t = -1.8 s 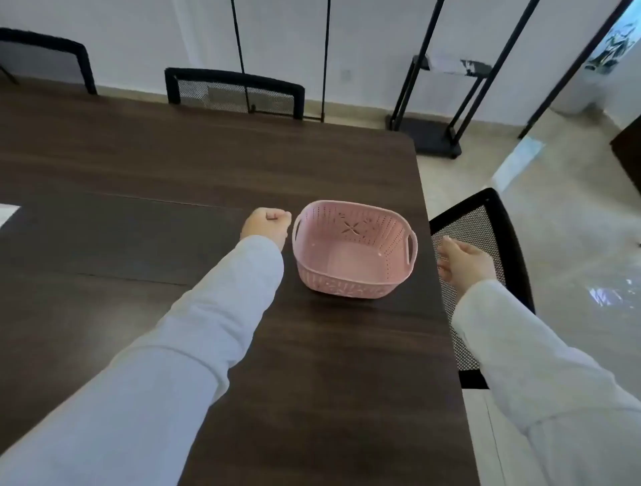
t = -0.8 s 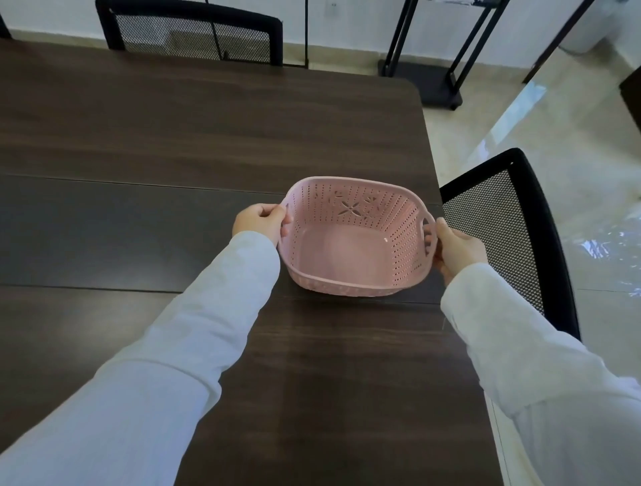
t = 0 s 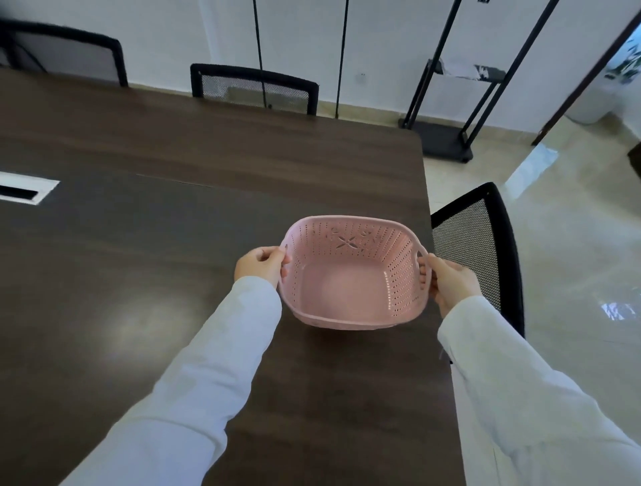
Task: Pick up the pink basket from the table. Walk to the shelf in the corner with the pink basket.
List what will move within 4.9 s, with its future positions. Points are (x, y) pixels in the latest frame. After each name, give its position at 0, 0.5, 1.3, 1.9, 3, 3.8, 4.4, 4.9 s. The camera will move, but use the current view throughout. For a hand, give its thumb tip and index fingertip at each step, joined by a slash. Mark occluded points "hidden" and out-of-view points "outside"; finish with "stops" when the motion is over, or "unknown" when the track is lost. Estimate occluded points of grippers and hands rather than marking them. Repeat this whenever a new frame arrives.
pink plastic basket: (354, 273) (289, 380) outside hidden hidden hidden hidden hidden
left hand: (280, 252)/(292, 255) (171, 394)/(184, 397) unknown
right hand: (421, 258)/(410, 263) (374, 322)/(357, 329) outside outside unknown

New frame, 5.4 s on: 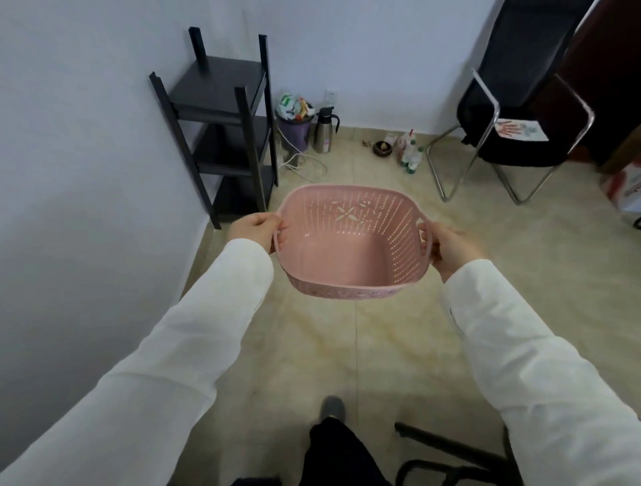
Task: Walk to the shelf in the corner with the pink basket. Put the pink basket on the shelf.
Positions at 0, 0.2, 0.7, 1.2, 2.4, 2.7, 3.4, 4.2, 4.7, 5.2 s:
pink plastic basket: (352, 243) (369, 201) (366, 142) (345, 86) (331, 29) (314, 9) (244, 11) (221, 35) (218, 41) (217, 47)
left hand: (281, 219)/(289, 218) (302, 179)/(310, 179) (313, 122)/(317, 123) (301, 71)/(304, 70) (296, 17)/(298, 19) outside/(282, 1) (210, 5)/(213, 7) (201, 43)/(200, 49) (189, 41)/(187, 49) (185, 46)/(184, 55)
right hand: (421, 219)/(420, 227) (428, 179)/(428, 185) (415, 125)/(414, 128) (385, 76)/(383, 76) (357, 17)/(356, 22) outside/(336, 3) outside/(262, 3) (220, 17)/(224, 21) (231, 29)/(233, 27) (235, 36)/(234, 37)

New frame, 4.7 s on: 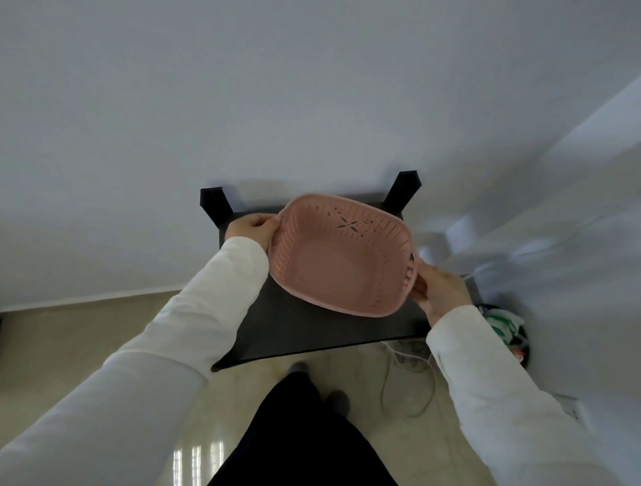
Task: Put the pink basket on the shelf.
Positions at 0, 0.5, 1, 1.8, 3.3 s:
pink plastic basket: (343, 256) (339, 254) (337, 255) (336, 254) (326, 259)
left hand: (280, 215)/(281, 214) (287, 208)/(288, 209) (285, 209)/(287, 210) (284, 207)/(285, 212) (258, 247)/(258, 246)
right hand: (412, 258)/(410, 266) (402, 273)/(394, 274) (399, 275)/(393, 276) (398, 278)/(394, 276) (386, 243)/(384, 244)

